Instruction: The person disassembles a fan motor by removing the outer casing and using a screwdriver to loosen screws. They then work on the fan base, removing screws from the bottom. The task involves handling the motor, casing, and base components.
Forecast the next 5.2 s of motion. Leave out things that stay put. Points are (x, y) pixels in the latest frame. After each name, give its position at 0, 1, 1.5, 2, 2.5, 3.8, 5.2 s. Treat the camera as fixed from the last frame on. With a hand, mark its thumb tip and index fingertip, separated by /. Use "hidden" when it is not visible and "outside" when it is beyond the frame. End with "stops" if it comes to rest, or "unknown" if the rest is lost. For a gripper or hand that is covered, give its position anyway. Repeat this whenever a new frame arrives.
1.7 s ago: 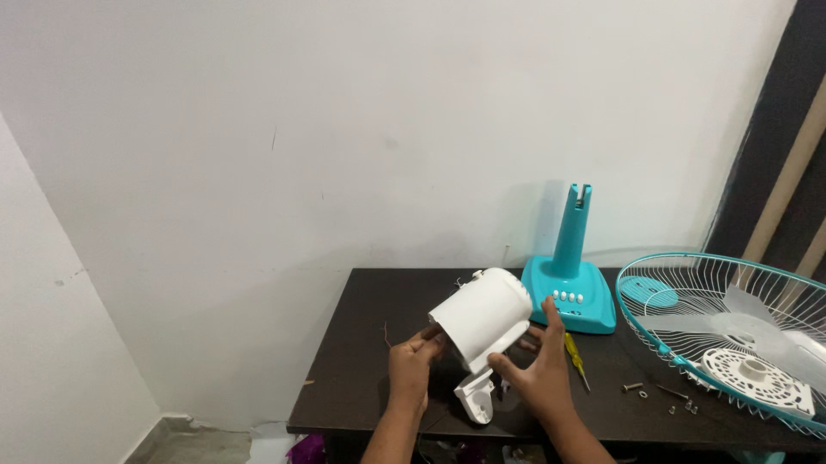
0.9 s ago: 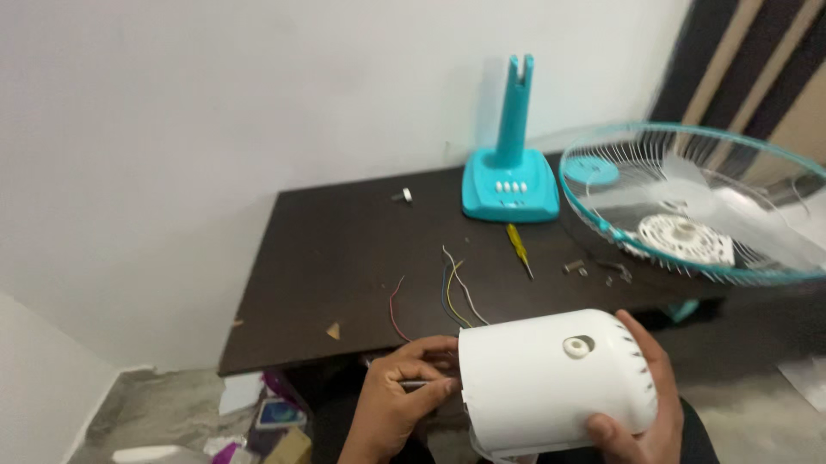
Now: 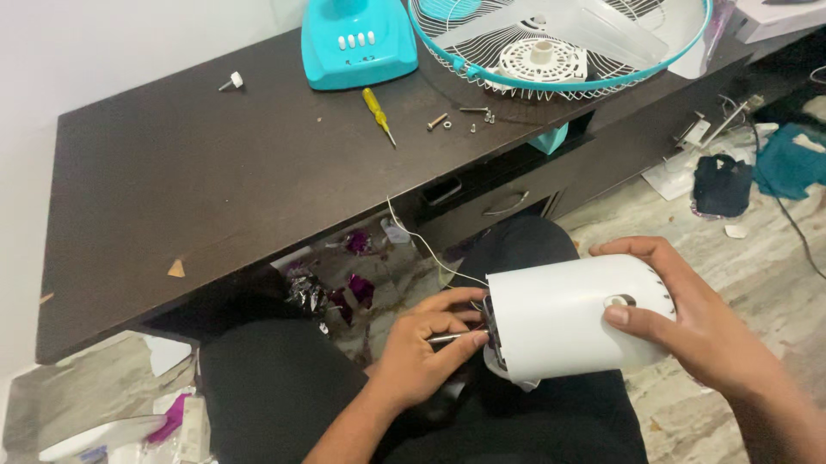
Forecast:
white plastic motor casing: (578, 317) (694, 241) (685, 215) (625, 123) outside (483, 18) (483, 18)
metal fan motor with wires and white bracket: (492, 334) (491, 299) (435, 283) (235, 157) (244, 164) (216, 150) (237, 152)
left hand: (479, 341)/(475, 344) (437, 312)/(450, 328) (374, 296)/(388, 302) (185, 205)/(195, 230) (190, 186)/(218, 198) (223, 167)/(181, 152) (211, 191)/(200, 146)
right hand: (610, 309)/(609, 252) (717, 240)/(715, 209) (697, 198)/(723, 179) (666, 114)/(722, 99) outside (311, 170)/(315, 124) (278, 36)/(281, 39)

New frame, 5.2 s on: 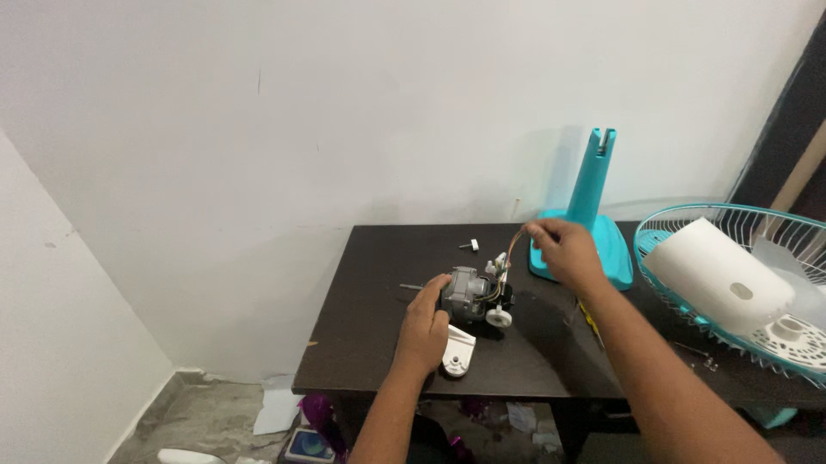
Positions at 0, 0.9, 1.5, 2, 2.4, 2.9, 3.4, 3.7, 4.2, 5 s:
metal fan motor with wires and white bracket: (469, 294) (467, 293) (484, 296) (492, 301) (487, 298) (491, 292) stops
yellow screwdriver: (591, 321) (591, 321) (591, 321) (591, 321) (591, 321) (591, 321) (591, 321) (591, 321) (582, 318) (569, 314)
left hand: (439, 315)/(444, 279) (471, 312)/(444, 274) (497, 264)/(449, 278) (496, 269)/(469, 273) (491, 266)/(468, 281) (495, 259)/(468, 275) stops
right hand: (530, 229)/(528, 229) (513, 334)/(510, 325) (509, 352)/(506, 333) (514, 346)/(507, 329) (512, 354)/(511, 340) (514, 400)/(512, 380) (444, 448)/(438, 420) (433, 452)/(429, 431) (572, 312)/(575, 297) (575, 314)/(567, 290)

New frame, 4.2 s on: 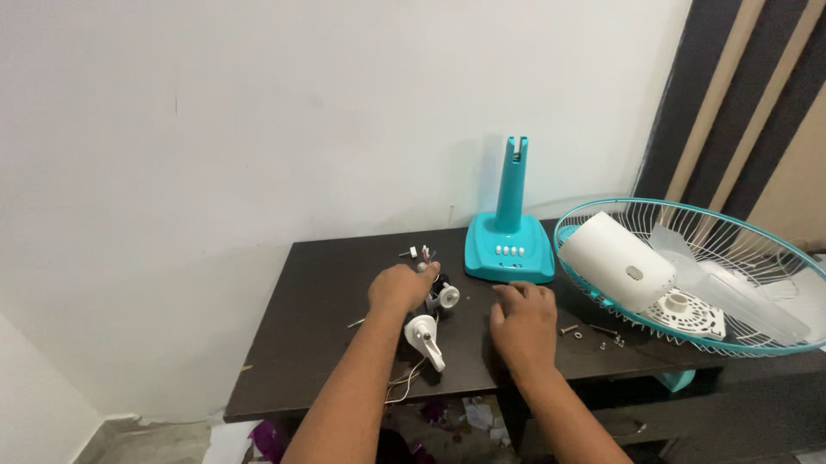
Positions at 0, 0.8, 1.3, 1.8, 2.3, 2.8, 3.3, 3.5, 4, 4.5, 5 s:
yellow screwdriver: (512, 305) (503, 304) (481, 279) (481, 286) (488, 301) (488, 292) (485, 294) (486, 293) (479, 291) (488, 304) (485, 306)
left hand: (436, 263)/(411, 284) (434, 262)/(411, 280) (444, 254)/(415, 269) (440, 258)/(418, 269) (433, 265)/(419, 278) (431, 260)/(423, 282) (435, 255)/(424, 270) (435, 255)/(424, 269) (431, 255)/(419, 267) (430, 262)/(419, 278) (433, 261)/(420, 281)
right hand: (499, 301)/(500, 286) (507, 302)/(500, 282) (494, 281)/(502, 271) (493, 289)/(493, 284) (491, 297)/(487, 299) (493, 294)/(488, 300) (494, 289)/(488, 293) (492, 287)/(486, 291) (489, 291)/(482, 289) (493, 302)/(487, 300) (486, 303)/(485, 298)

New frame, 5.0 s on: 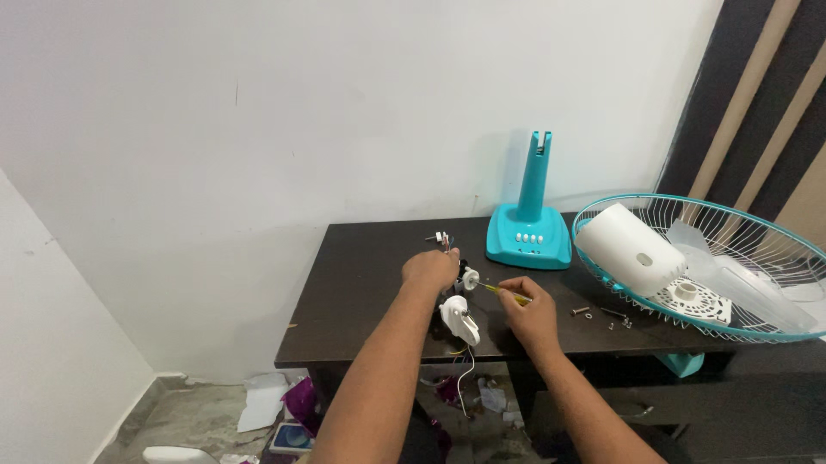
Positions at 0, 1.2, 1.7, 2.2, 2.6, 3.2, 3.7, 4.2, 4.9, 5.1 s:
left hand: (455, 249)/(442, 268) (473, 272)/(444, 277) stops

